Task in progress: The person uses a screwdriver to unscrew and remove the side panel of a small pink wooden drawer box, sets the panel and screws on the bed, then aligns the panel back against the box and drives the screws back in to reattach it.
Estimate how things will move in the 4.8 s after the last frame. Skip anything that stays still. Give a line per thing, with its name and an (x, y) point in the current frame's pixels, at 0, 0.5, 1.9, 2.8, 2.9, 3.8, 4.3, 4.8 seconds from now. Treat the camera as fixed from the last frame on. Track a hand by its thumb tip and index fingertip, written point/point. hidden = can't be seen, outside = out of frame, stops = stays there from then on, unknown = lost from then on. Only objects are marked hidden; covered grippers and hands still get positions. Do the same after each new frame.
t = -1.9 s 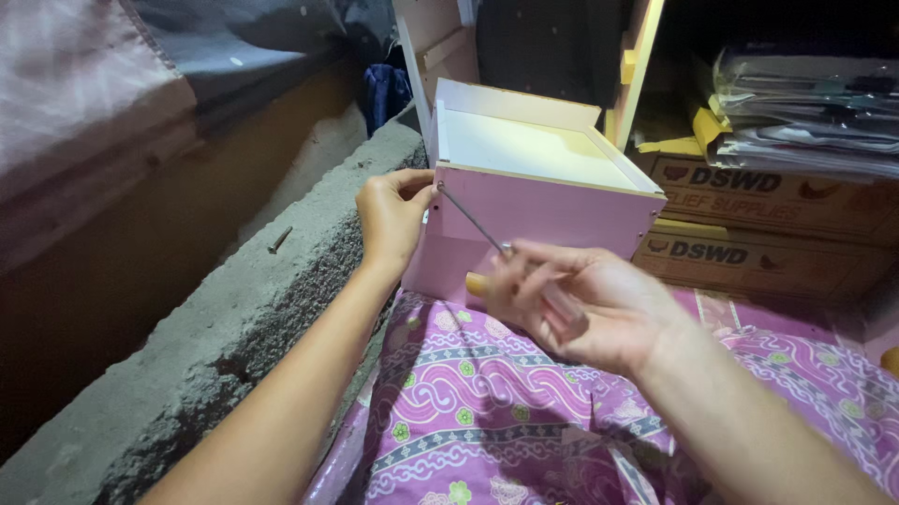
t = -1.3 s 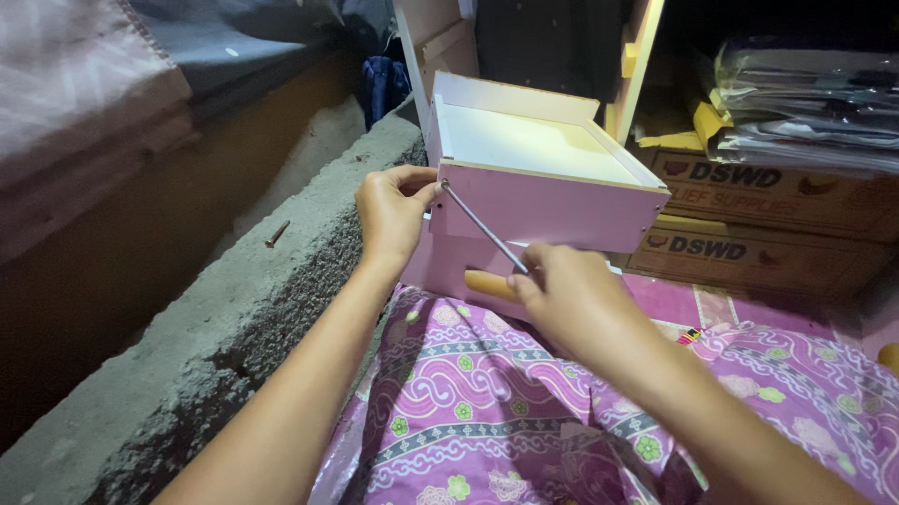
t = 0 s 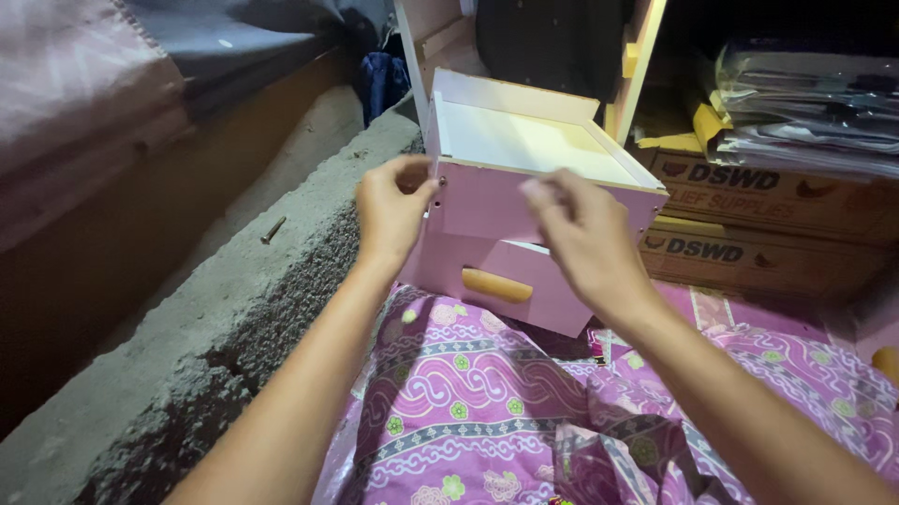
screwdriver with translucent pink handle: (534, 194) (528, 230) (673, 234) (693, 229) (666, 229) (500, 213) (500, 209) (513, 197)
left hand: (437, 180)/(434, 159) (460, 165)/(454, 154) (451, 207)/(429, 202) stops
right hand: (535, 198)/(534, 203) (530, 259)/(531, 247) (672, 235)/(670, 285) (688, 233)/(696, 272) (662, 229)/(671, 247) (498, 224)/(512, 238) (499, 227)/(507, 227) (510, 225)/(521, 229)

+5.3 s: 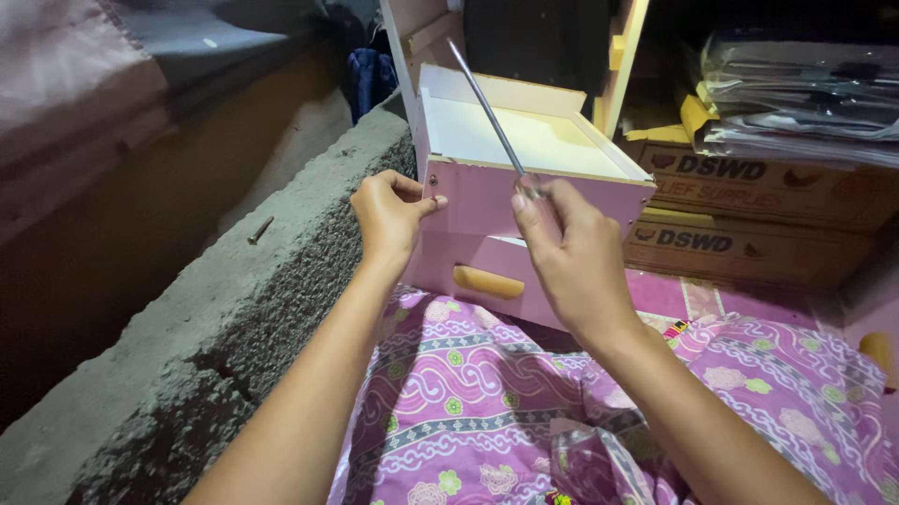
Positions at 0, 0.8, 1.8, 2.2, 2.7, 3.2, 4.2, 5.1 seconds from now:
screwdriver with translucent pink handle: (521, 175) (515, 194) (503, 200) (495, 218) (494, 223) (500, 219) (496, 190) (522, 234)
right hand: (518, 202)/(525, 216) (508, 220)/(523, 242) (501, 228)/(521, 250) (492, 236)/(516, 249) (494, 245)/(516, 251) (504, 238)/(519, 245) (487, 234)/(508, 244) (524, 252)/(521, 270)

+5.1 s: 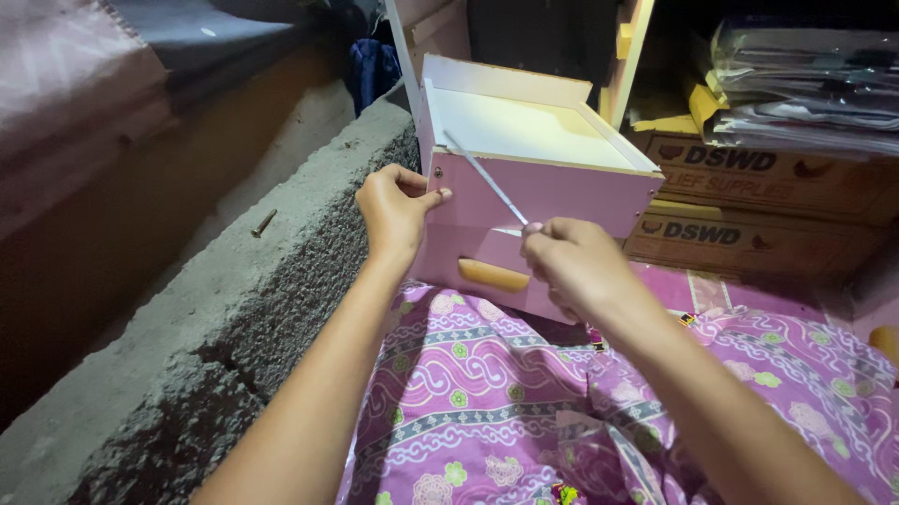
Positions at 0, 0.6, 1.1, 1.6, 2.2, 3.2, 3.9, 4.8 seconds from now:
screwdriver with translucent pink handle: (524, 223) (508, 259) (508, 263) (484, 246) (466, 259) (476, 241) (475, 231) (483, 247)
left hand: (446, 195)/(424, 187) (445, 193)/(424, 187) (447, 195)/(424, 188) (439, 192)/(425, 184) (459, 201)/(465, 216) (449, 191)/(454, 197) (457, 194)/(463, 195) (456, 195)/(464, 204)
right hand: (526, 241)/(524, 260) (521, 251)/(515, 298) (518, 252)/(507, 302) (494, 260)/(488, 247) (475, 239)/(453, 265) (491, 234)/(463, 245) (498, 229)/(472, 243) (481, 241)/(474, 246)

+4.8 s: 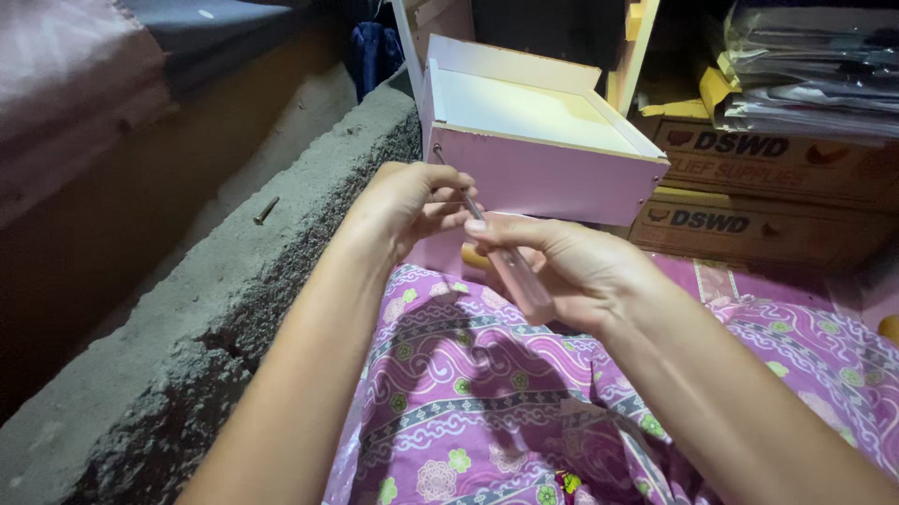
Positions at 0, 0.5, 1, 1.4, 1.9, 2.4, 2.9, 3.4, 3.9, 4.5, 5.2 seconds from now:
screwdriver with translucent pink handle: (487, 231) (477, 229) (472, 217) (473, 243) (488, 226) (484, 209) (486, 224) (500, 219) (493, 197) (496, 223) (498, 224)
left hand: (460, 179)/(468, 189) (452, 167)/(460, 173) (446, 161)/(464, 168) (446, 163)/(453, 177) (457, 165)/(456, 179) (450, 159)/(458, 164) (473, 169)/(473, 182) (471, 172)/(471, 180) (453, 164)/(465, 169) (458, 173)/(463, 174) (462, 178)/(466, 179)
right hand: (486, 225)/(478, 231) (493, 220)/(461, 246) (493, 216)/(450, 230) (461, 261)/(475, 300) (473, 273)/(504, 281) (528, 221)/(476, 243) (483, 236)/(493, 270) (495, 225)/(495, 237) (541, 199)/(494, 205) (538, 211)/(488, 246) (540, 219)/(497, 241)

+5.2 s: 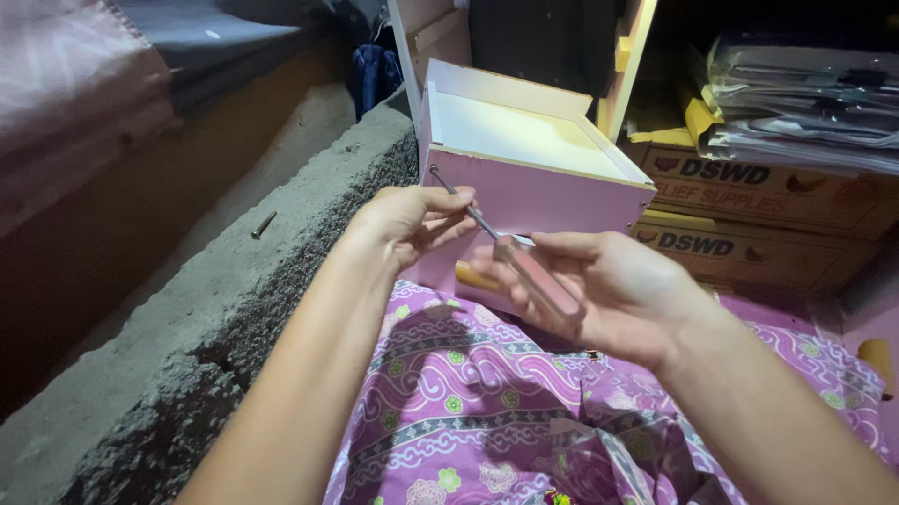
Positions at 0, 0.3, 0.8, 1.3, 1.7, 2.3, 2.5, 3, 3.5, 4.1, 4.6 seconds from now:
screwdriver with translucent pink handle: (499, 240) (506, 231) (519, 244) (517, 234) (532, 235) (494, 256) (525, 255) (521, 241) (526, 236) (535, 225) (508, 224)
left hand: (464, 195)/(468, 197) (457, 188)/(470, 184) (447, 170)/(442, 191) (442, 168)/(449, 167) (433, 151)/(441, 171) (429, 162)/(441, 167) (431, 163)/(447, 170) (438, 160)/(449, 172) (433, 161)/(447, 172) (442, 157)/(438, 175) (432, 160)/(443, 169)
right hand: (539, 236)/(497, 256) (530, 227)/(503, 239) (537, 255)/(544, 276) (556, 241)/(514, 260) (564, 242)/(554, 259) (514, 263)/(479, 282) (524, 284)/(529, 282) (552, 226)/(524, 253) (550, 245)/(540, 262) (552, 245)/(562, 234) (540, 224)/(503, 224)

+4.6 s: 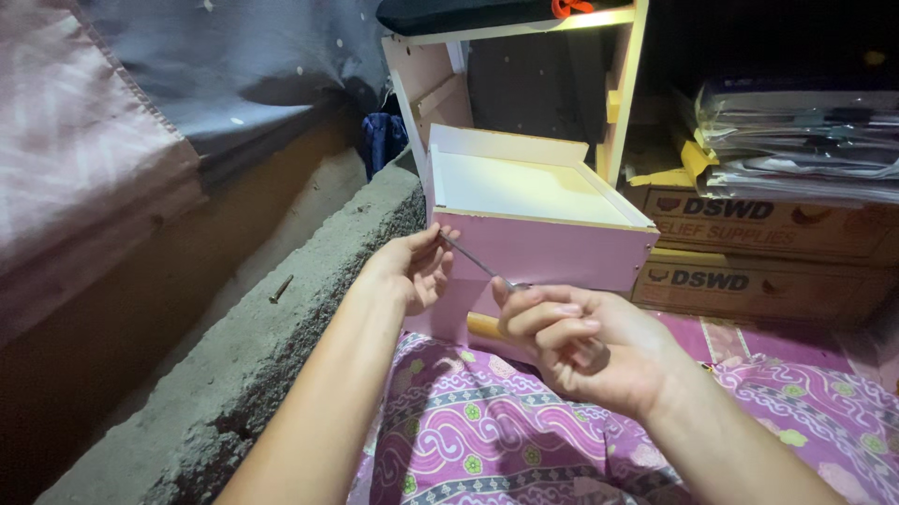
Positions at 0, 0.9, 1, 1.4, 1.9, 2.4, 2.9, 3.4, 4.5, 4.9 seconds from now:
screwdriver with translucent pink handle: (508, 286) (607, 279) (614, 273) (581, 268) (548, 276) (541, 284) (550, 246) (547, 252) (546, 287) (545, 281)
left hand: (436, 225)/(447, 233) (445, 223)/(458, 238) (453, 226)/(444, 249) (447, 229)/(451, 253) (448, 234)/(461, 237) (457, 233)/(435, 235) (442, 235)/(457, 249) (450, 229)/(435, 245) (450, 240)/(460, 260) (448, 227)/(466, 245)
right hand: (539, 284)/(504, 287) (606, 314)/(612, 298) (606, 299)/(610, 282) (561, 273)/(563, 270) (561, 269)/(551, 301) (546, 287)/(536, 318) (542, 266)/(562, 277) (551, 259)/(558, 286) (551, 294)/(574, 354) (550, 290)/(563, 344)

